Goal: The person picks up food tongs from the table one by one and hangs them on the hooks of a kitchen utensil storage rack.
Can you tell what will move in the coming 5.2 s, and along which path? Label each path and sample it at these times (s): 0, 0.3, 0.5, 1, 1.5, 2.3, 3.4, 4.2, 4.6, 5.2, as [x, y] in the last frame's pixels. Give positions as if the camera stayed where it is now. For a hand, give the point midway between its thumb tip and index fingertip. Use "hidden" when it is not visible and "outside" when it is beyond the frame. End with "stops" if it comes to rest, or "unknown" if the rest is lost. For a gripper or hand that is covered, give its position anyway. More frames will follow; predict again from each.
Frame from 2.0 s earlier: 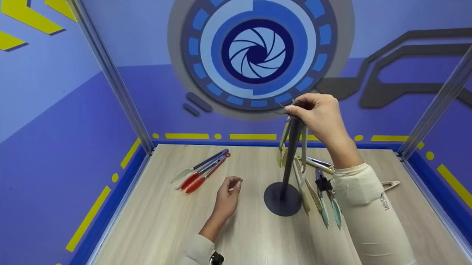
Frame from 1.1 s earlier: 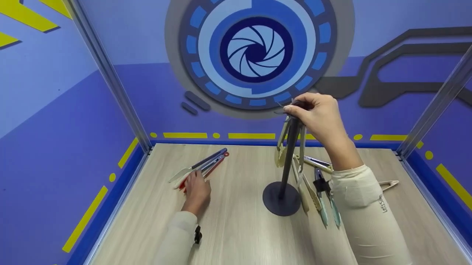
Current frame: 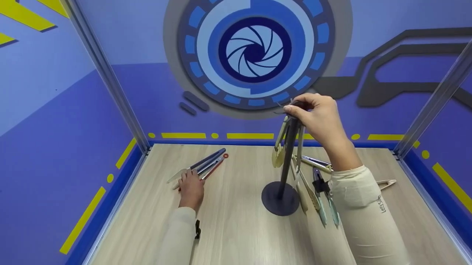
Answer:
red-tipped steel tongs: [206, 172] [206, 171] [206, 171] [208, 171] [209, 167] [224, 156] [241, 143] [255, 137] [256, 137] [260, 138]
left hand: [203, 177] [203, 177] [203, 177] [204, 178] [205, 178] [221, 172] [240, 160] [250, 154] [252, 154] [255, 155]

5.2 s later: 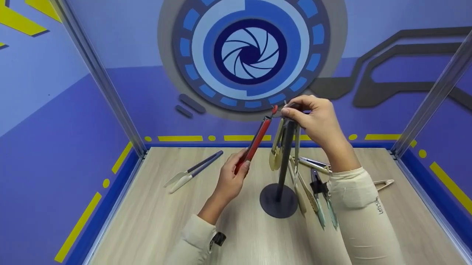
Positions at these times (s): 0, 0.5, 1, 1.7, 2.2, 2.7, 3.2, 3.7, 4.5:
red-tipped steel tongs: [256, 142] [264, 144] [268, 145] [269, 144] [269, 143] [267, 142] [269, 144] [271, 146] [275, 145]
left hand: [252, 158] [259, 161] [267, 164] [269, 163] [270, 160] [267, 160] [267, 160] [269, 163] [261, 176]

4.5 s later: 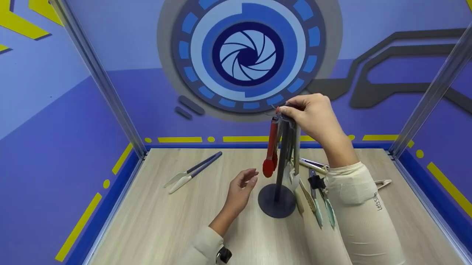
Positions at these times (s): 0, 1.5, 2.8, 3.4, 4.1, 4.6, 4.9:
blue tongs with white tips: [192, 172] [192, 172] [200, 180] [199, 181] [199, 182] [200, 180] [199, 174]
left hand: [259, 176] [221, 184] [199, 182] [198, 183] [199, 185] [198, 184] [197, 180]

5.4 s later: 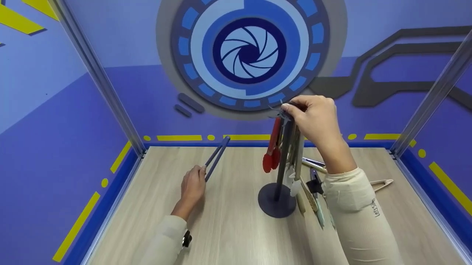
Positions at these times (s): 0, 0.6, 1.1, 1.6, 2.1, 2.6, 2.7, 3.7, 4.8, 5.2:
blue tongs with white tips: [209, 165] [222, 153] [233, 145] [241, 141] [245, 138] [245, 138] [246, 138] [248, 141] [261, 146] [262, 147]
left hand: [207, 173] [223, 164] [232, 156] [238, 151] [241, 149] [242, 149] [243, 149] [245, 147] [261, 164] [261, 165]

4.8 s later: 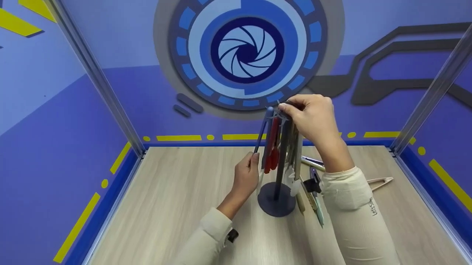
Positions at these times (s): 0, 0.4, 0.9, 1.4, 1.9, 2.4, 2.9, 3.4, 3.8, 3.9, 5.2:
blue tongs with white tips: [260, 146] [262, 146] [264, 147] [266, 149] [267, 150] [266, 155] stops
left hand: [260, 163] [260, 164] [260, 165] [262, 165] [263, 164] [253, 171] [233, 182] [230, 171] [259, 118] [266, 111] [302, 111]
right hand: [283, 109] [283, 109] [283, 110] [284, 109] [283, 110] [303, 102] [336, 150] [346, 184] [349, 197] [348, 198] [349, 202]

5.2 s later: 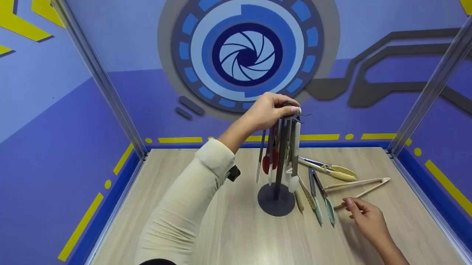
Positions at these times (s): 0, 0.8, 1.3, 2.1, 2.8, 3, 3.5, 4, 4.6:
tan-tipped tongs: [303, 190] [303, 190] [303, 190] [297, 184] [296, 184] [297, 184] [298, 185] [298, 184] [303, 180]
right hand: [346, 201] [340, 200] [334, 202] [302, 188] stops

